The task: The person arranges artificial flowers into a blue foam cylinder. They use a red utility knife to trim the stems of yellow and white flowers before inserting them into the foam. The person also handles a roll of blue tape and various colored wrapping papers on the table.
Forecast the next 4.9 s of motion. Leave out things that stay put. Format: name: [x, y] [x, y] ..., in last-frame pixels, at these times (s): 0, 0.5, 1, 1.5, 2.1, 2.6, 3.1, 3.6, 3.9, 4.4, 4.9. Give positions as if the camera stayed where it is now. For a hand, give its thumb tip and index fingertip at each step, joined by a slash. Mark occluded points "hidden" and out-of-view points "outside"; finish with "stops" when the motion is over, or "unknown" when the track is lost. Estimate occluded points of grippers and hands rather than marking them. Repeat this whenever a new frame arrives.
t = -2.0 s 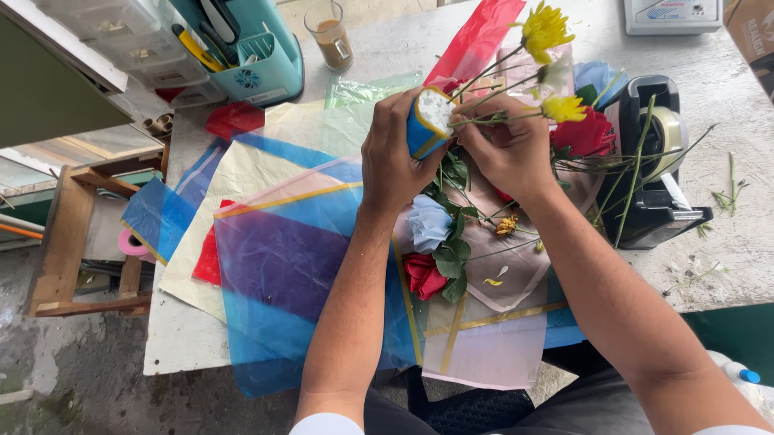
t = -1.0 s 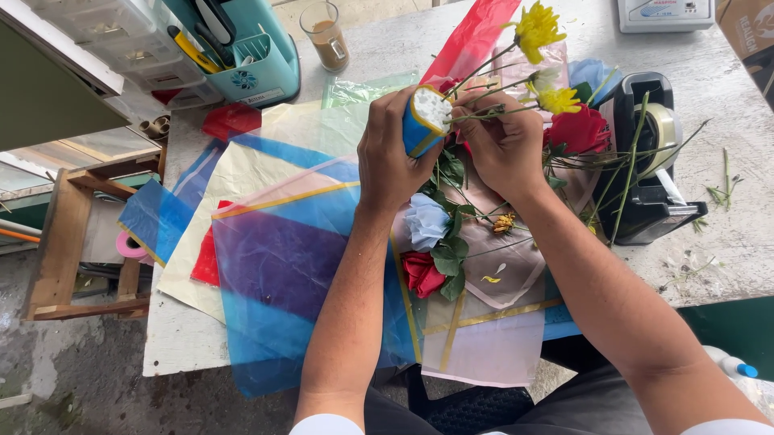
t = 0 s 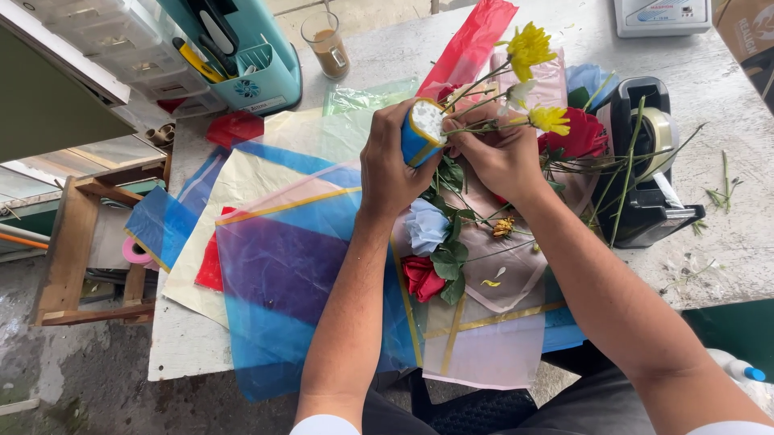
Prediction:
blue-wrapped foam cylinder with flowers: [422, 132] [423, 129] [417, 122] [425, 120] [428, 123] [430, 123] [422, 123] [433, 135] [437, 136] stops
yellow flower with long stem: [512, 123] [512, 121] [505, 99] [522, 90] [523, 93] [521, 93] [500, 74] [459, 50] [504, 65] [520, 60] [541, 62]
left hand: [445, 143]/[413, 99] [443, 142]/[412, 95] [437, 131]/[398, 86] [440, 135]/[404, 87] [444, 134]/[409, 91] [448, 134]/[412, 92] [458, 136]/[404, 84] [442, 145]/[441, 114] [443, 141]/[442, 103] stops
right hand: [445, 122]/[447, 126] [447, 129]/[448, 126] [452, 120]/[448, 108] [458, 110]/[455, 101] [452, 110]/[453, 105] [451, 112]/[452, 109] [474, 104]/[462, 107] [475, 104]/[470, 89] [477, 101]/[477, 105] [488, 97]/[485, 104] [522, 81]/[516, 90]

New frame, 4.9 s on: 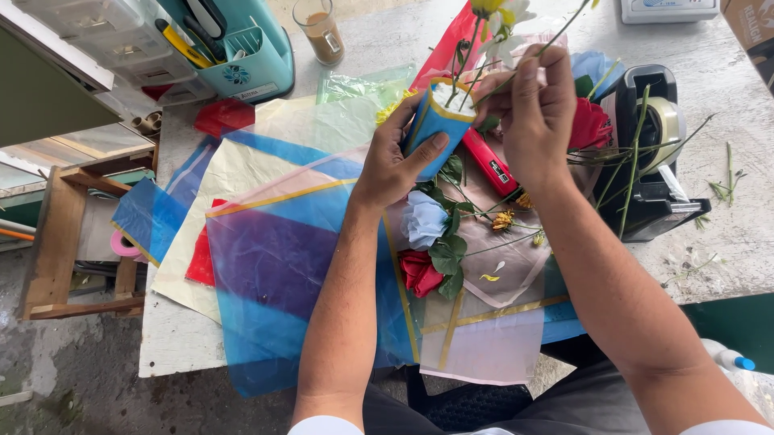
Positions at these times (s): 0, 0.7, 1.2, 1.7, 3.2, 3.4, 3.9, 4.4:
blue-wrapped foam cylinder with flowers: [440, 124] [435, 121] [434, 119] [438, 119] [439, 113] [437, 113] [420, 106] [428, 111]
yellow flower with long stem: [547, 46] [551, 41] [540, 37] [554, 44] [533, 52] [525, 55] [429, 28] [523, 72]
left hand: [443, 135]/[441, 95] [437, 133]/[433, 90] [439, 128]/[435, 88] [445, 124]/[440, 94] [452, 123]/[435, 82] [451, 123]/[437, 86] [429, 114]/[410, 82] [459, 123]/[399, 79]
right hand: [527, 66]/[520, 76] [519, 67]/[523, 67] [493, 82]/[503, 82] [488, 88]/[493, 95] [473, 95]/[467, 97] [470, 98]/[469, 106] [471, 91]/[477, 95] [458, 103]/[469, 99]

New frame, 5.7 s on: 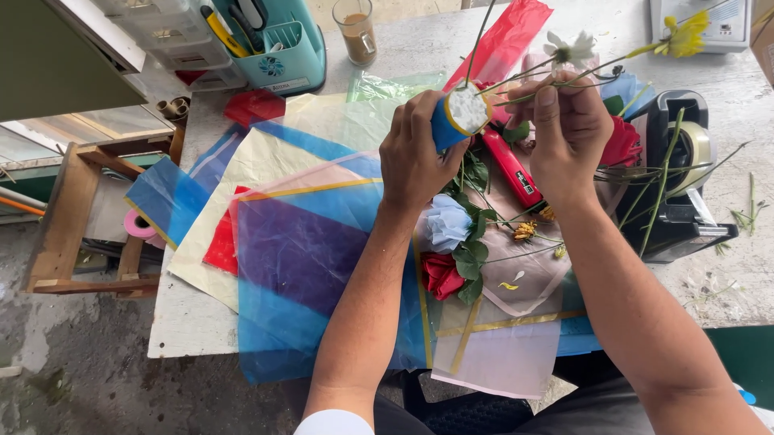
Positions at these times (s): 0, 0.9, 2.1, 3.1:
yellow flower with long stem: [599, 68] [600, 87] [605, 77] [582, 80]
right hand: [544, 91]/[533, 94] [532, 103]/[533, 99] [527, 103]/[517, 100] [505, 109]/[501, 108]

